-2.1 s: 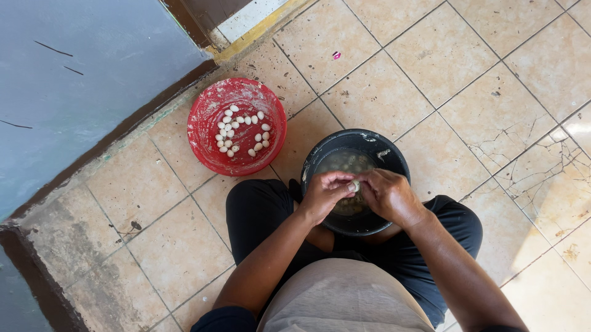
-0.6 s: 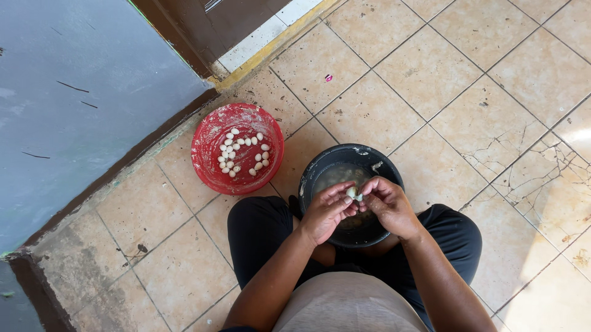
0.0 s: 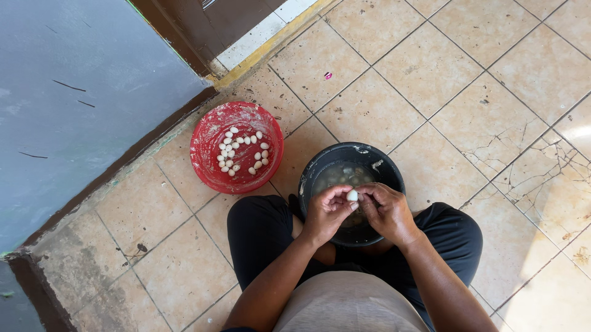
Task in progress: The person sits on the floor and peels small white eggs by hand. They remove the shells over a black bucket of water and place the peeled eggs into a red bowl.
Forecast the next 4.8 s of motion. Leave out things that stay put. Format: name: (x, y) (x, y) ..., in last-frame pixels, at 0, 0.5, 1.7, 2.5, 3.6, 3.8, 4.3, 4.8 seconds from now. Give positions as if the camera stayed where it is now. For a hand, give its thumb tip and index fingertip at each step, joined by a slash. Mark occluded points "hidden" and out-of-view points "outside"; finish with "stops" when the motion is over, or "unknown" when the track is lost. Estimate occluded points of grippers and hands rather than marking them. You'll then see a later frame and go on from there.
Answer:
left hand: (356, 204)/(355, 189) (356, 205)/(360, 189) (353, 199)/(354, 191) (349, 209)/(352, 195) (354, 210)/(348, 201) (357, 211)/(355, 199) (337, 193)/(345, 189) (251, 165)/(247, 162)
right hand: (359, 198)/(359, 189) (370, 192)/(370, 188) (357, 197)/(357, 194) (349, 204)/(347, 197) (356, 207)/(355, 201) (363, 203)/(362, 198) (363, 206)/(365, 197) (369, 200)/(366, 190)

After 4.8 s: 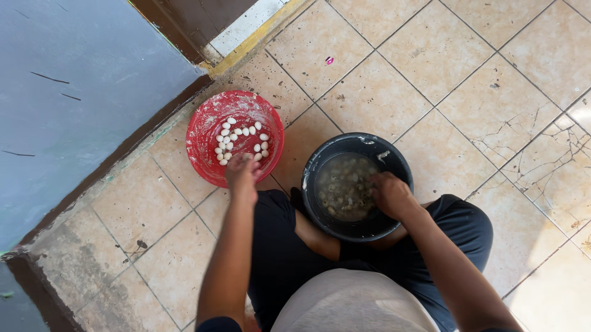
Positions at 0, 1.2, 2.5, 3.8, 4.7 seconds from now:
left hand: (251, 154)/(247, 151) (352, 192)/(353, 180) (353, 190)/(354, 177) (347, 190)/(353, 178) (347, 196)/(353, 182)
right hand: (374, 188)/(370, 178) (360, 187)/(356, 182) (365, 185)/(353, 179) (376, 178)/(374, 172) (364, 193)/(363, 185)

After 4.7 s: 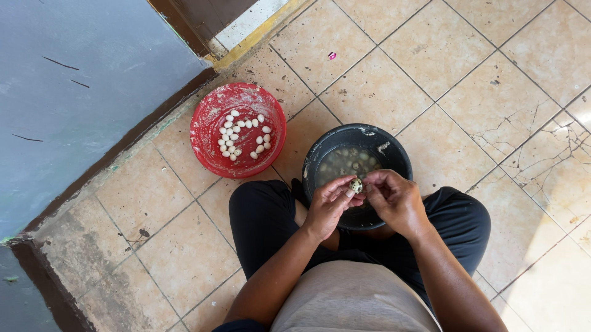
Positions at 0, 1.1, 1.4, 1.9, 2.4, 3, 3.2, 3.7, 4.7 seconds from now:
left hand: (351, 191)/(357, 178) (359, 197)/(359, 179) (358, 198)/(358, 180) (359, 199)/(361, 181) (359, 202)/(358, 185) (358, 200)/(357, 182) (358, 200)/(357, 184) (358, 201)/(364, 186) (355, 196)/(361, 187)

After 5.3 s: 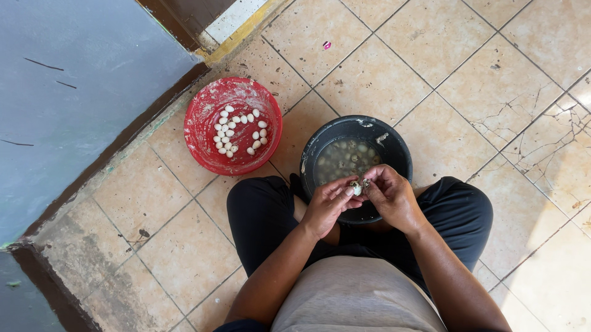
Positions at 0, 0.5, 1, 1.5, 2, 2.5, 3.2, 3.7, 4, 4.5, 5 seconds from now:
left hand: (350, 187)/(359, 178) (342, 183)/(351, 180) (347, 185)/(354, 183) (353, 191)/(360, 185) (350, 194)/(355, 189) (356, 195)/(361, 180) (353, 189)/(350, 173) (344, 191)/(348, 181) (348, 193)/(349, 183) (350, 196)/(354, 186) (357, 202)/(357, 190)
right hand: (366, 184)/(364, 180) (369, 183)/(368, 177) (355, 189)/(358, 183) (363, 184)/(360, 182) (367, 181)/(366, 178) (365, 181)/(364, 180) (360, 185)/(359, 177) (355, 188)/(355, 179) (358, 186)/(359, 181) (359, 193)/(358, 185) (364, 189)/(363, 185)

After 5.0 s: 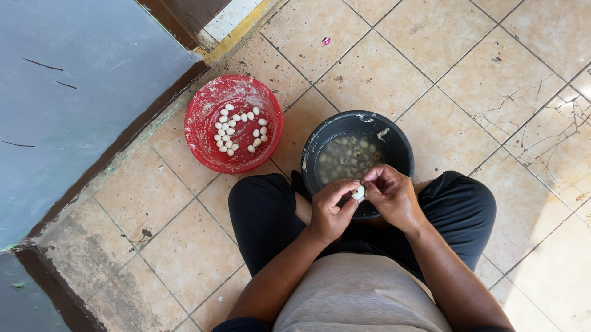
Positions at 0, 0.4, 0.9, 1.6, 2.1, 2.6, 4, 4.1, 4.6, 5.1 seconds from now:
small quail egg: (357, 192) (349, 179) (351, 179) (354, 184) (358, 185) (356, 189) (353, 184) (354, 184) (360, 189) (354, 183)
left hand: (358, 197)/(358, 185) (350, 186)/(353, 166) (351, 187)/(351, 172) (352, 189)/(356, 180) (350, 186)/(362, 179) (353, 190)/(360, 179) (356, 192)/(355, 178) (356, 192)/(356, 179) (361, 196)/(362, 182) (356, 189)/(355, 174)

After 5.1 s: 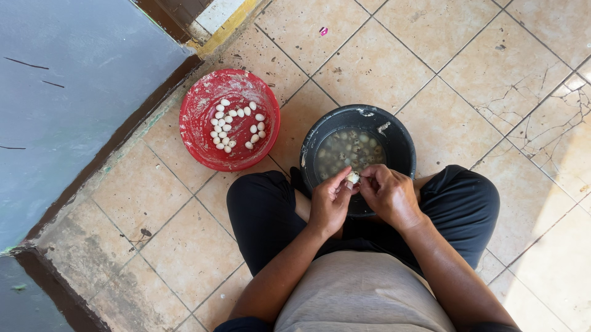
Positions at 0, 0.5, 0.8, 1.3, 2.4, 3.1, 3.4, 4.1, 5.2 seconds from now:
small quail egg: (352, 178) (348, 184) (354, 187) (345, 179) (229, 138) stops
small speckled quail egg: hidden hidden hidden hidden hidden (364, 163) (357, 167) (355, 174) (352, 174)
left hand: (354, 184)/(354, 167) (352, 185)/(352, 174) (352, 187)/(357, 179) (338, 177)/(347, 167) (311, 167)/(311, 157) (353, 160)/(356, 151) (355, 173)/(357, 162) (356, 178)/(356, 167) (348, 177)/(351, 168)
right hand: (362, 181)/(369, 175) (357, 185)/(360, 181) (362, 185)/(362, 180) (364, 179)/(367, 175) (344, 169)/(346, 163) (366, 167)/(363, 161) (364, 167)/(358, 163) (360, 173)/(364, 167) (359, 178)/(360, 170)

